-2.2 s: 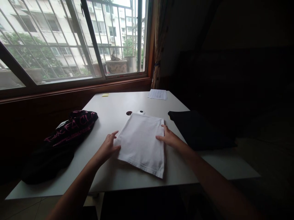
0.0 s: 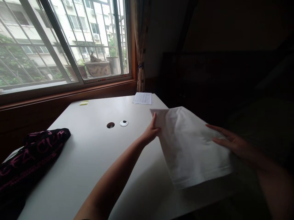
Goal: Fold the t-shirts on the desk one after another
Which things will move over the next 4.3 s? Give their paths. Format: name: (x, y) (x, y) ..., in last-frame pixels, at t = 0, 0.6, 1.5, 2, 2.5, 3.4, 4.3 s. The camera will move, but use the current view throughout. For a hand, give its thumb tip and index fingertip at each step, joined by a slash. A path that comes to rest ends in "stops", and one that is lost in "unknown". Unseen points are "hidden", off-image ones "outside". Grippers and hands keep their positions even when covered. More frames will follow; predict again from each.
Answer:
folded white t-shirt: (191, 145) (189, 143) (184, 143) (181, 144) (180, 145) (186, 141) (186, 141)
left hand: (162, 131)/(155, 113) (163, 129)/(154, 119) (157, 126)/(153, 118) (173, 140)/(172, 131) (170, 140)/(166, 128) (146, 130)/(145, 122) (98, 146)/(100, 135)
right hand: (213, 138)/(208, 127) (209, 133)/(206, 125) (213, 146)/(212, 141) (181, 132)/(178, 125) (178, 118)/(180, 116) (151, 131)/(152, 124) (129, 153)/(130, 140)

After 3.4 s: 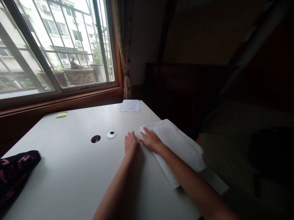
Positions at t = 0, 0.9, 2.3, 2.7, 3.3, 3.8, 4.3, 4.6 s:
black t-shirt with pink lettering: (16, 174) (16, 174) outside outside (69, 214) outside (83, 211) (86, 210)
left hand: (135, 140)/(134, 132) (79, 169)/(81, 155) outside outside (62, 179)/(62, 167) outside (74, 192)/(78, 174) (76, 190)/(79, 181)
right hand: (140, 140)/(140, 132) (118, 170)/(119, 155) (117, 168)/(117, 155) (116, 170)/(115, 154) (123, 161)/(121, 161) (138, 151)/(132, 155) (122, 171)/(108, 166) (130, 167)/(126, 171)

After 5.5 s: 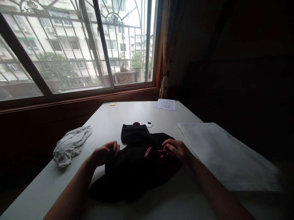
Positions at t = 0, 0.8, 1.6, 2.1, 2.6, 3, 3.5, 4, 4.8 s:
black t-shirt with pink lettering: (139, 164) (139, 166) (142, 161) (141, 161) (144, 161) (146, 164) (148, 165) (141, 156) (141, 162)
left hand: (111, 150)/(113, 152) (125, 161)/(125, 157) (120, 143)/(121, 142) (124, 147)/(126, 147) (129, 152)/(130, 148) (129, 158)/(131, 145) (125, 156)/(130, 144) (105, 141)/(108, 135) (111, 146)/(112, 141)
right hand: (168, 145)/(164, 147) (165, 142)/(162, 140) (178, 137)/(176, 137) (173, 138)/(172, 137) (175, 143)/(178, 135) (178, 152)/(174, 144) (164, 140)/(159, 135) (172, 125)/(174, 127) (155, 139)/(154, 132)

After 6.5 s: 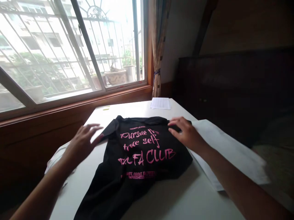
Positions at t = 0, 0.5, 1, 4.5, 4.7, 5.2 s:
black t-shirt with pink lettering: (142, 156) (142, 156) (139, 158) (144, 181) (144, 180) (143, 177)
right hand: (171, 128)/(170, 126) (182, 179)/(181, 170) (158, 166)/(162, 144) (173, 154)/(169, 152) (162, 144)/(157, 137) (156, 129)/(155, 129)

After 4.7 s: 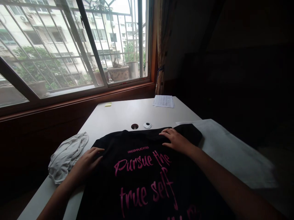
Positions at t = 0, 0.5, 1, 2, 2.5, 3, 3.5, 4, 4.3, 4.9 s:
black t-shirt with pink lettering: (145, 177) (144, 174) (142, 173) stops
left hand: (103, 157)/(106, 152) (116, 133)/(116, 132) (114, 131)/(115, 131) (127, 134)/(124, 128) unknown
right hand: (164, 143)/(159, 135) (158, 127)/(157, 127) (148, 129)/(146, 128) (147, 133)/(145, 126) (175, 123)/(176, 121) (185, 129)/(189, 123) (193, 122)/(193, 117) (197, 122)/(199, 112) (199, 124)/(201, 114) (162, 130)/(162, 124)

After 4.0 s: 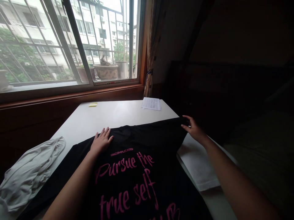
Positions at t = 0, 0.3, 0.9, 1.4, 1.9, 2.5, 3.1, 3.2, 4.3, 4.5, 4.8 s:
left hand: (113, 137)/(111, 129) (113, 136)/(111, 129) (113, 136)/(111, 129) (113, 136)/(111, 129) (92, 143)/(90, 134) (72, 185)/(71, 172) (21, 174)/(23, 168) (14, 171)/(14, 167) (97, 144)/(95, 137) (97, 140)/(96, 133) (105, 137)/(103, 131)
right hand: (181, 125)/(183, 116) (183, 127)/(184, 118) (150, 133)/(149, 127) (136, 136)/(137, 128) (138, 136)/(138, 128) (140, 135)/(140, 128) (140, 135)/(140, 128) (140, 135)/(140, 128) (144, 135)/(145, 129) (145, 135)/(146, 130) (136, 135)/(137, 129)

